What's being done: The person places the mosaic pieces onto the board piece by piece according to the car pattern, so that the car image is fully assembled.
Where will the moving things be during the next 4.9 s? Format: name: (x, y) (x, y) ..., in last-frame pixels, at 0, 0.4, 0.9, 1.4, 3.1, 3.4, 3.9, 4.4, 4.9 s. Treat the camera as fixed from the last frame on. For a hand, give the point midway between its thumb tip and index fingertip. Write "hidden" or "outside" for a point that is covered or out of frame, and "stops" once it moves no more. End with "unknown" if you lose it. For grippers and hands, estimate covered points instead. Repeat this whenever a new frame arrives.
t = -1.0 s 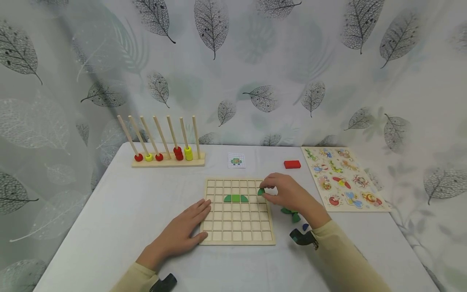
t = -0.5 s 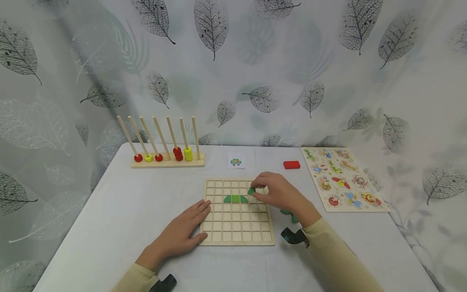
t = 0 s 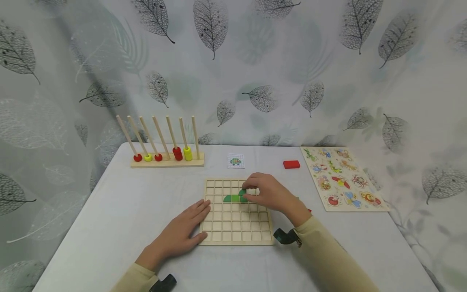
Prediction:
dark green quarter-circle piece: (242, 193) (235, 195) (227, 197) (220, 201) (217, 208) stops
right hand: (245, 195) (238, 197) (229, 199) (222, 203) (220, 209) (222, 207) (238, 201) (258, 198) (274, 196)

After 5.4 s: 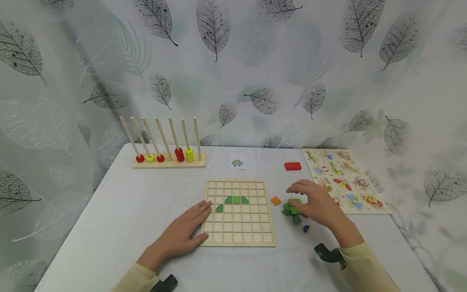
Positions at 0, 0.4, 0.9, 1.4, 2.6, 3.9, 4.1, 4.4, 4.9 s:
light green square piece: (294, 210) (294, 210) (294, 210) (294, 209) (288, 205) (276, 198) (273, 198) (266, 198) (254, 198)
right hand: (290, 199) (296, 202) (297, 208) (297, 210) (291, 206) (279, 200) (274, 200) (268, 200) (256, 200)

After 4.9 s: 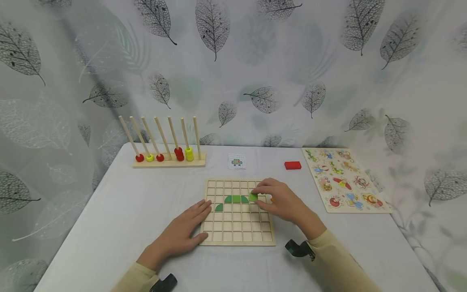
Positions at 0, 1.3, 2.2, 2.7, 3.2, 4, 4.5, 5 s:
light green square piece: (253, 198) (231, 202) (227, 206) stops
right hand: (255, 200) (232, 206) (229, 210) (229, 210) (235, 204) (262, 192) (276, 188) (280, 193)

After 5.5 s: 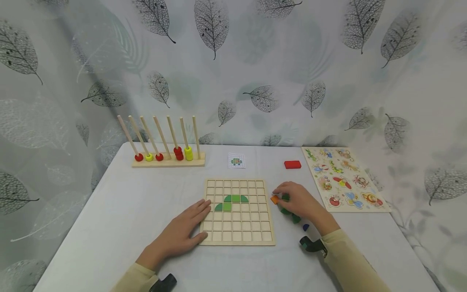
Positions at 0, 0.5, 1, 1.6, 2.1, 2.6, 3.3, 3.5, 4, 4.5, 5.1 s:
orange square piece: (275, 200) (274, 198) (273, 198) (271, 195) (265, 195) (260, 194) (251, 194) (249, 195) (242, 200) (238, 204) (237, 206)
right hand: (277, 200) (275, 201) (275, 200) (272, 196) (267, 196) (262, 196) (253, 197) (251, 198) (243, 203) (240, 206) (238, 208)

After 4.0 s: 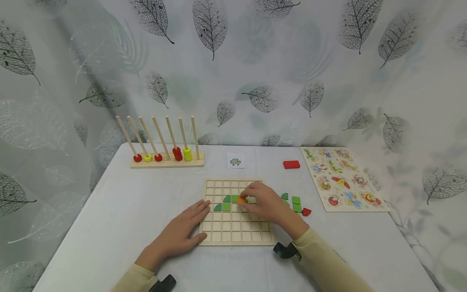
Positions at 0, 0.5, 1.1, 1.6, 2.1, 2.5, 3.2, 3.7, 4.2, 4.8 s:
orange square piece: (242, 200) (238, 204) stops
right hand: (242, 203) (239, 206) (237, 208) (237, 209) (238, 209) (237, 210) (245, 201) (258, 196) (268, 192) (277, 191)

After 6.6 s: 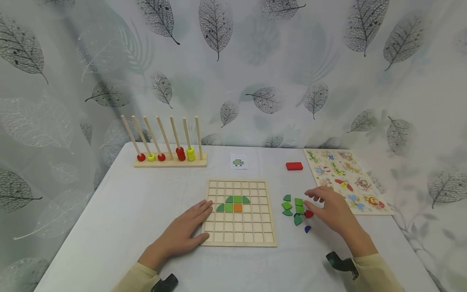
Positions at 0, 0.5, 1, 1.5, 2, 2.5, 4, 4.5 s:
red quarter-circle piece: (309, 214) (309, 214) (310, 212) (310, 213) (311, 214) (312, 212) (286, 195) (273, 195)
right hand: (307, 200) (307, 208) (307, 214) (308, 216) (310, 217) (312, 215) (285, 196) (273, 197)

